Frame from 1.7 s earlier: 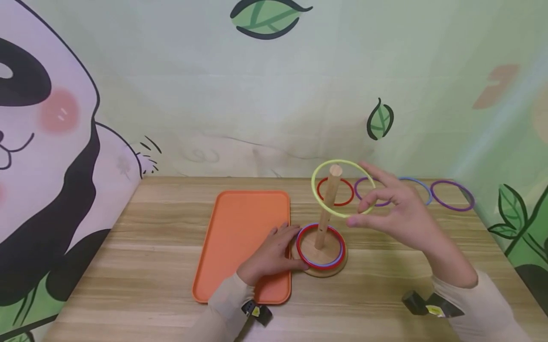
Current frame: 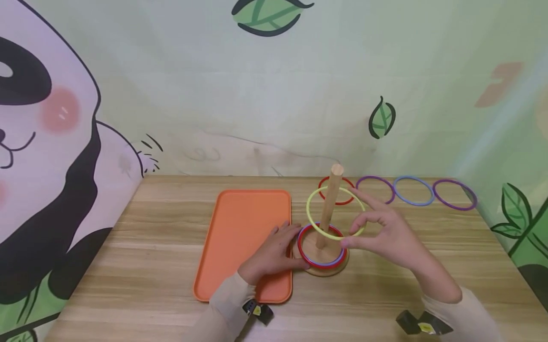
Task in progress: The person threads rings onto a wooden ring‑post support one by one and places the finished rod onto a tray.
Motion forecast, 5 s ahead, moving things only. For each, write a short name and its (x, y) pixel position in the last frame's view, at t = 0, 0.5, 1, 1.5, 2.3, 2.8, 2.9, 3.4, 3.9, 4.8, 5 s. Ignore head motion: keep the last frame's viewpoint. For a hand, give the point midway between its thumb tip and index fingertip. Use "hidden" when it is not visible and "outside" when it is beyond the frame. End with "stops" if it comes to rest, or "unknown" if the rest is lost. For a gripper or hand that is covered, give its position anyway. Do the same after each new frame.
yellow-green plastic ring: (336, 213) (336, 220) (331, 231) (326, 238) (325, 242) (322, 244) stops
right hand: (339, 235) (338, 242) (330, 250) (324, 254) (323, 256) (320, 257) (320, 256) (320, 250) (320, 252) (342, 217) (344, 211)

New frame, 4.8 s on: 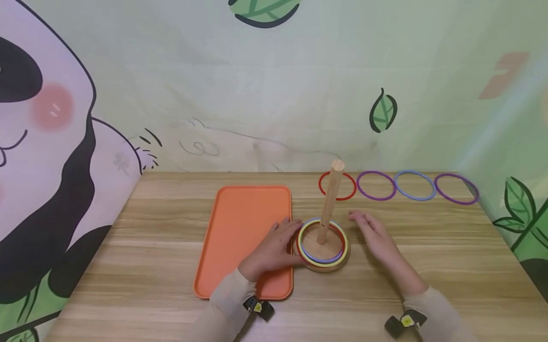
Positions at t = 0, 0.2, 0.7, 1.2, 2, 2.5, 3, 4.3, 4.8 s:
red plastic ring: (337, 186) (337, 186) (338, 186) (338, 204) (364, 217) (368, 210) (367, 209) (366, 193) (366, 186)
right hand: (342, 213) (345, 206) (335, 200) (337, 216) (361, 229) (364, 222) (365, 220) (366, 205) (366, 200)

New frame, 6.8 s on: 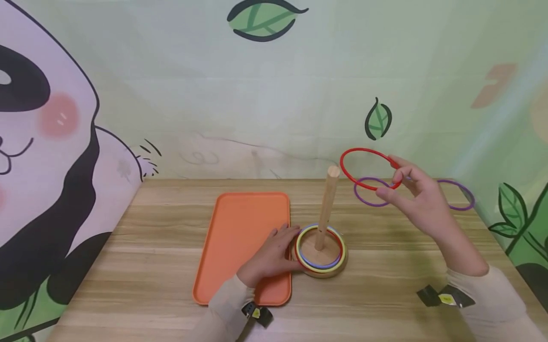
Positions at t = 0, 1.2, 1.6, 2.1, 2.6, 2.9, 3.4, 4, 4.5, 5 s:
red plastic ring: (371, 170) (356, 164) (344, 173) (335, 194) (332, 207) (330, 215) (329, 222) (328, 230) (326, 234) (324, 239)
right hand: (374, 187) (363, 184) (352, 194) (346, 213) (341, 227) (339, 234) (336, 241) (334, 247) (331, 252) (329, 255)

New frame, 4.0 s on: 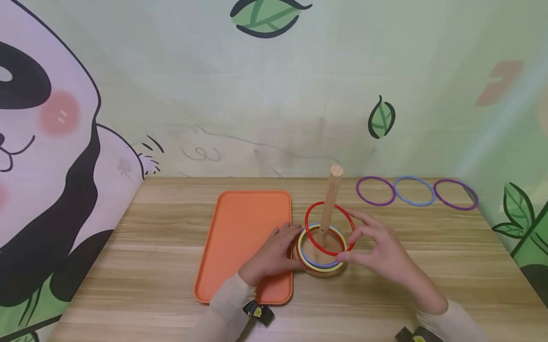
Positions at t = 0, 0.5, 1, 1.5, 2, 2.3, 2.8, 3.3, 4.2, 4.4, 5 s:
red plastic ring: (330, 229) (328, 234) (326, 238) (324, 243) stops
purple plastic ring: (376, 191) (376, 191) (376, 191) (376, 191) (376, 191) (376, 191) (376, 191) (376, 191) (372, 192) (363, 203) (364, 215)
right hand: (336, 247) (333, 251) (331, 254) (330, 258) (330, 259) (329, 259) (326, 254) (341, 223) (355, 207) (354, 217) (356, 228)

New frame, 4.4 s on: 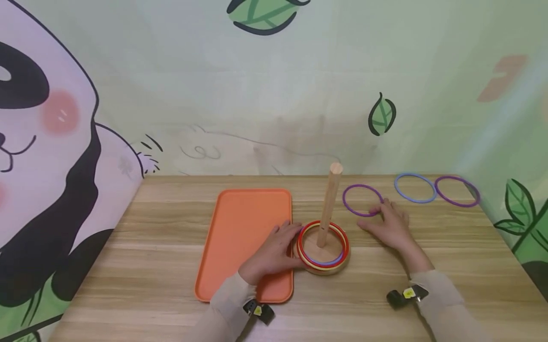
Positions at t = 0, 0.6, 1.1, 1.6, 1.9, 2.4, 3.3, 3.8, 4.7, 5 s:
purple plastic ring: (363, 200) (364, 213) (364, 212) (366, 211) (367, 210) (366, 207) (369, 192) (369, 189) (378, 167) (378, 161)
right hand: (354, 215) (356, 226) (358, 224) (358, 223) (359, 221) (359, 216) (365, 205) (368, 202) (379, 184) (379, 179)

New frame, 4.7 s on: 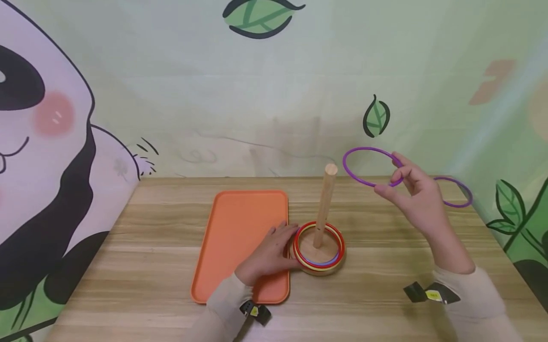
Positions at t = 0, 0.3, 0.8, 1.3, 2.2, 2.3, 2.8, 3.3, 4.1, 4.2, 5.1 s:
purple plastic ring: (372, 167) (372, 162) (370, 155) (363, 156) (341, 177) (339, 182) (335, 197) (333, 205) (330, 217) (329, 218) (326, 228)
right hand: (374, 185) (373, 180) (372, 175) (368, 176) (347, 202) (343, 206) (338, 219) (336, 226) (333, 236) (333, 236) (329, 243)

